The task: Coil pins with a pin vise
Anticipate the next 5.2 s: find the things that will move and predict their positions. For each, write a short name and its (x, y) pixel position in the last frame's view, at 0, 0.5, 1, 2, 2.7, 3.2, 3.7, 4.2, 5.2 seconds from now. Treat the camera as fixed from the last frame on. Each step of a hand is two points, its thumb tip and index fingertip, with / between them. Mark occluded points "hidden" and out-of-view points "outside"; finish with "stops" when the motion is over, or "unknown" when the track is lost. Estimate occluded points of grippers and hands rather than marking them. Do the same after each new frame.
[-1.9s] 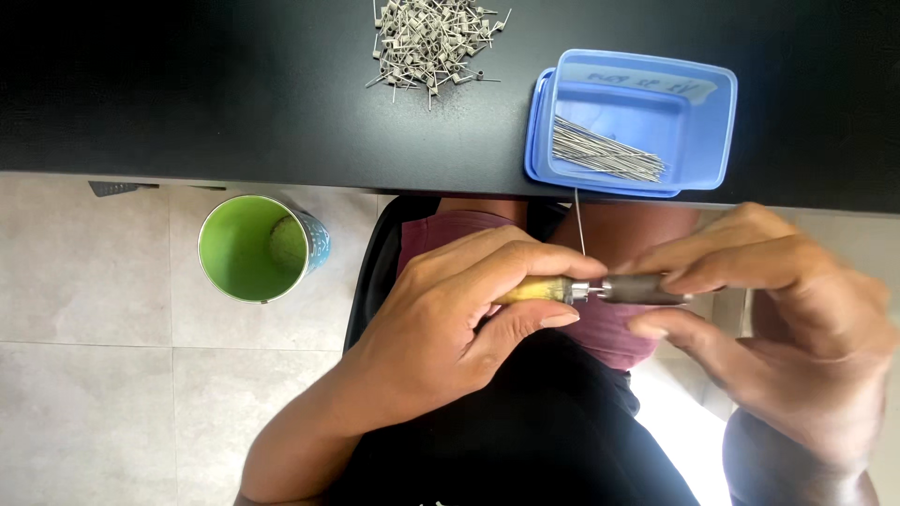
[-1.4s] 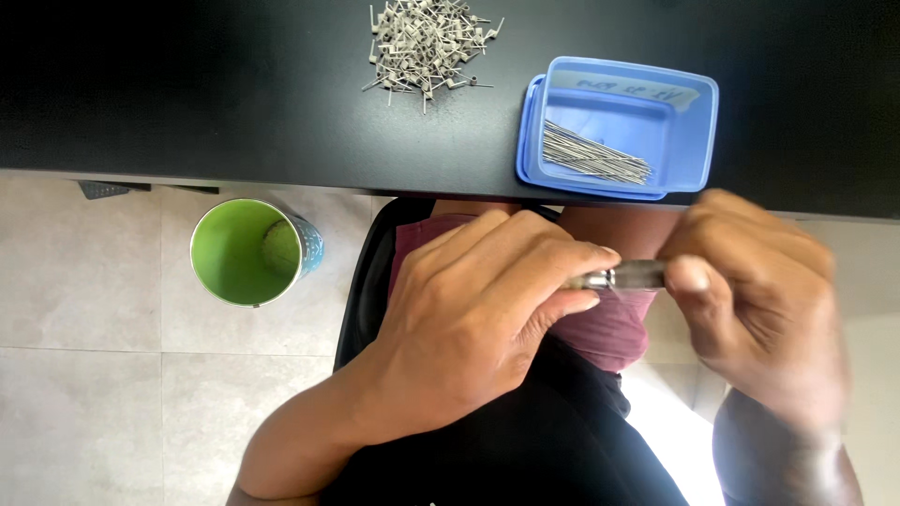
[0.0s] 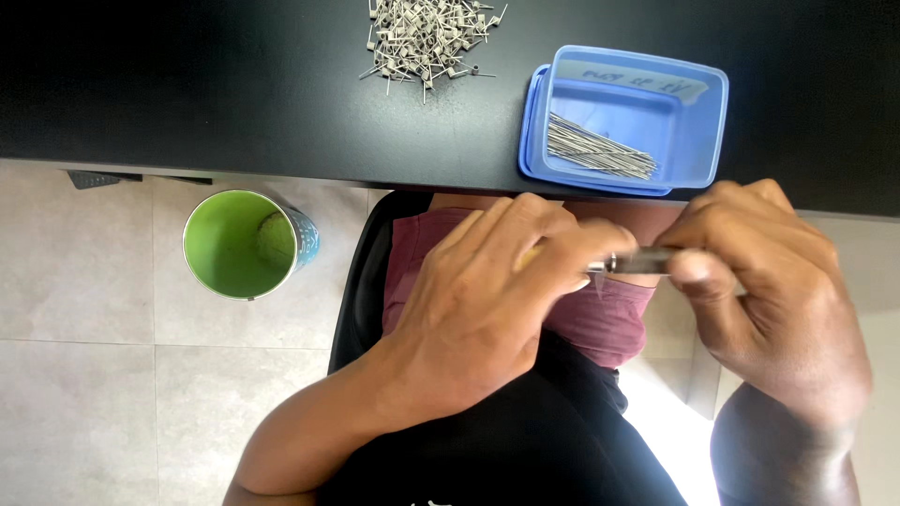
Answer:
yellow-handled pin vise: (541, 261) (541, 255) (566, 255) (412, 190) (537, 308) (524, 332) (546, 361) (519, 275) (552, 271)
dark metal coiling sleeve: (651, 261) (651, 260) (656, 259) hidden (750, 145) (697, 275) (692, 280) (686, 286) (650, 274)
thin metal pin: (600, 285) (608, 274) (616, 263) hidden hidden hidden hidden hidden hidden
thin metal pin: hidden hidden hidden hidden (705, 215) (618, 318) (606, 348) (563, 208) (598, 214)
left hand: (555, 253)/(617, 241) (553, 249)/(620, 242) (586, 269)/(588, 239) (415, 135)/(377, 151) (557, 343)/(578, 308) (567, 347)/(579, 340) (574, 378)/(607, 371) (546, 286)/(570, 275) (584, 284)/(602, 249)
right hand: (678, 269)/(665, 273) (678, 267)/(663, 282) (640, 283)/(648, 268) (611, 173)/(655, 136) (653, 208)/(663, 217) (607, 337)/(621, 356) (604, 347)/(622, 364) (675, 297)/(670, 274) (659, 294)/(705, 261)

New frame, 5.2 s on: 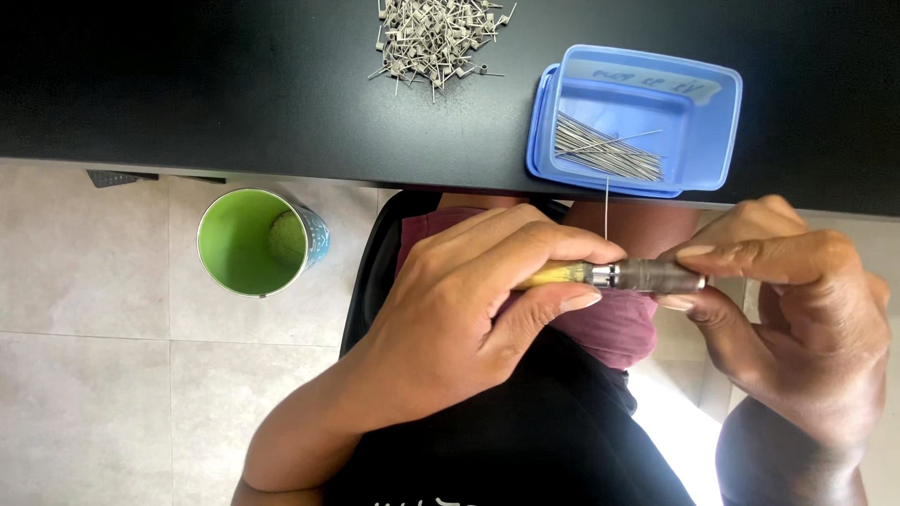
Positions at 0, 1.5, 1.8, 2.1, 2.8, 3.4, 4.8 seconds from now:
yellow-handled pin vise: (558, 274) (602, 259) (558, 249) (615, 261) (567, 238) (368, 116) (542, 330)
dark metal coiling sleeve: (660, 277) (677, 256) (676, 260) (680, 261) (681, 258) hidden hidden
thin metal pin: (606, 216) (642, 275) (632, 285) (640, 262) (643, 253) hidden hidden
left hand: (591, 287)/(609, 252) (598, 255)/(630, 238) (568, 247)/(642, 234) (597, 253)/(643, 237) (621, 268)/(579, 225) (383, 51)/(330, 98) (586, 352)/(595, 339)
right hand: (668, 298)/(716, 264) (672, 267)/(717, 238) (673, 306)/(660, 235) (721, 271)/(698, 270) (680, 278)/(664, 270) (640, 140)/(638, 126) (635, 321)/(643, 336)

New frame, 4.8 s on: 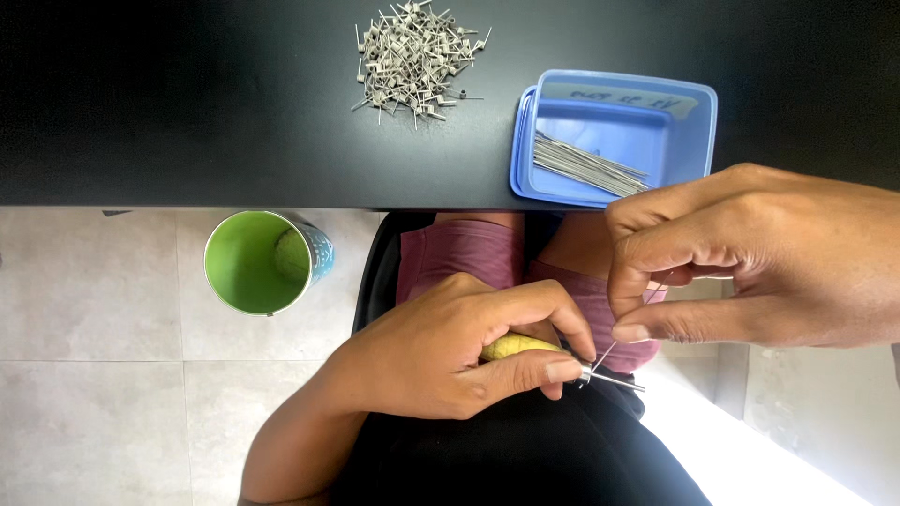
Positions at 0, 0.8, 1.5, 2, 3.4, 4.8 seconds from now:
yellow-handled pin vise: (529, 349) (501, 289) (528, 297) (565, 298) (545, 272) (506, 243)
dark metal coiling sleeve: hidden (689, 301) (638, 291) (647, 288) (661, 273) (662, 265)
thin metal pin: (619, 339) (543, 212) (565, 235) (604, 294) hidden (600, 253)
left hand: (572, 371)/(582, 356) (536, 301)/(556, 282) (562, 316)/(582, 274) (579, 302)/(596, 276) (574, 260)/(620, 266) (564, 245)/(510, 228)
right hand: (622, 335)/(633, 348) (675, 335)/(655, 268) (627, 344)/(680, 293) (692, 296)/(677, 305) (696, 273)/(675, 289) (651, 290)/(654, 243)

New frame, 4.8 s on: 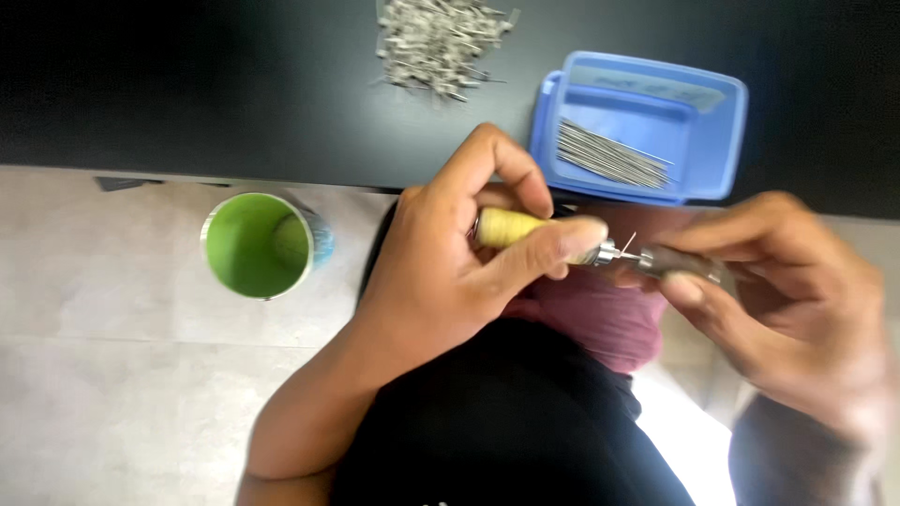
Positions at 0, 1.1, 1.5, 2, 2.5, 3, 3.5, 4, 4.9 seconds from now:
yellow-handled pin vise: (529, 232) (535, 308) (528, 336) (544, 344) (554, 353) (532, 298) (551, 304) (594, 300) (567, 275)
dark metal coiling sleeve: (681, 266) (741, 119) hidden hidden hidden (712, 323) (662, 305) (683, 296) (688, 286)
thin metal pin: hidden hidden (654, 344) (635, 343) (632, 346) (583, 226) (598, 237) (638, 297) (630, 305)
left hand: (591, 237)/(532, 218) (546, 324)/(572, 303) (578, 355)/(597, 349) (590, 367)/(601, 357) (591, 381)/(605, 364) (565, 318)/(588, 296) (587, 330)/(617, 284) (616, 302)/(621, 284) (595, 257)/(655, 265)
right hand: (668, 290)/(674, 243) (662, 177)/(675, 169) (671, 334)/(678, 333) (635, 343)/(643, 367) (635, 344)/(641, 360) (691, 339)/(680, 304) (645, 364)/(708, 307) (715, 312)/(699, 297) (732, 294)/(706, 304)

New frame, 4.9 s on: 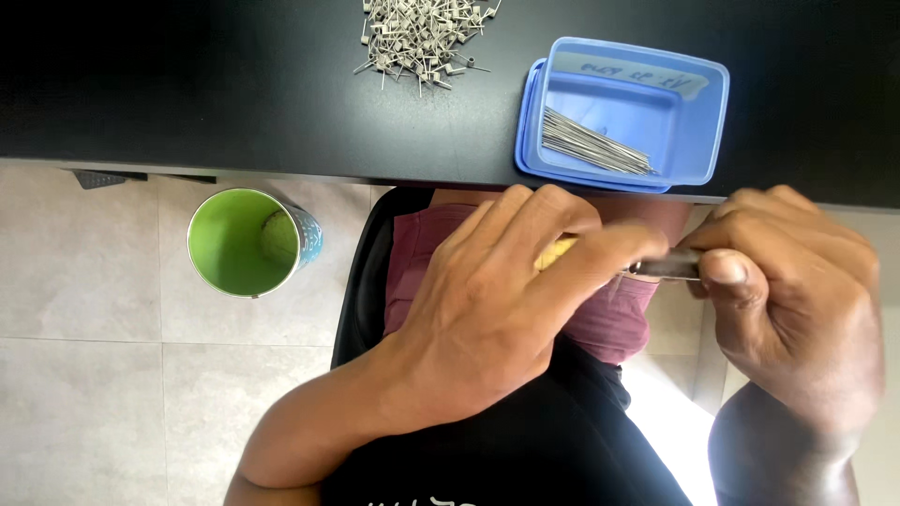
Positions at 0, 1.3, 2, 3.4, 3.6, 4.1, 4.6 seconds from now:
yellow-handled pin vise: (555, 253) (549, 243) (474, 187) (514, 310) (529, 333) (554, 364) (547, 305)
dark metal coiling sleeve: (674, 264) (677, 258) (728, 192) hidden (717, 218) (706, 242) (805, 164)
thin metal pin: (617, 284) (627, 272) (544, 198) (430, 88) stops
thin metal pin: hidden hidden hidden (650, 322) (636, 348) (648, 353) (624, 235)
left hand: (583, 235)/(641, 240) (576, 246)/(630, 227) (508, 154)/(471, 164) (570, 328)/(591, 325) (587, 355)/(604, 352) (600, 406)/(637, 389) (586, 320)/(612, 306)
right hand: (715, 268)/(690, 283) (641, 279)/(682, 235) (709, 218)/(709, 184) (674, 320)/(665, 307) (665, 331)/(651, 321) (667, 349)/(640, 333) (709, 218)/(755, 112)

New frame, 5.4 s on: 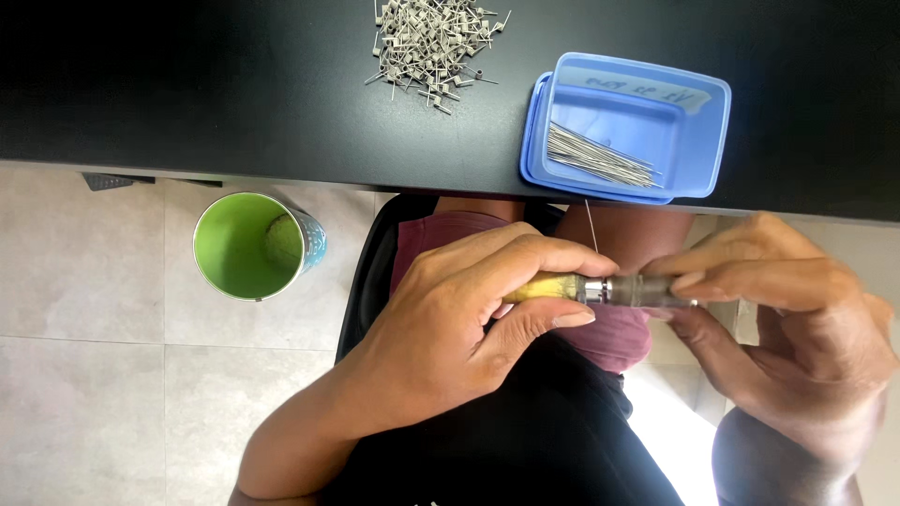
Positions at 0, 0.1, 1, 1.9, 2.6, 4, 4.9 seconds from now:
yellow-handled pin vise: (547, 288) (551, 290) (557, 262) (555, 259) (604, 270) (480, 263) (521, 344)
dark metal coiling sleeve: (652, 291) (659, 295) (672, 272) (675, 272) (679, 267) hidden (691, 237)
thin metal pin: (592, 231) (597, 236) (639, 306) (635, 296) (635, 283) hidden hidden
left hand: (584, 312)/(604, 268) (591, 316)/(607, 269) (580, 250)/(641, 245) (563, 253)/(640, 247) (606, 258)/(623, 259) (508, 255)/(494, 249) (580, 367)/(594, 358)
right hand: (663, 303)/(708, 291) (678, 315)/(721, 289) (662, 329)/(680, 235) (689, 320)/(662, 230) (650, 294)/(681, 246) (639, 163)/(648, 154) (648, 331)/(626, 325)

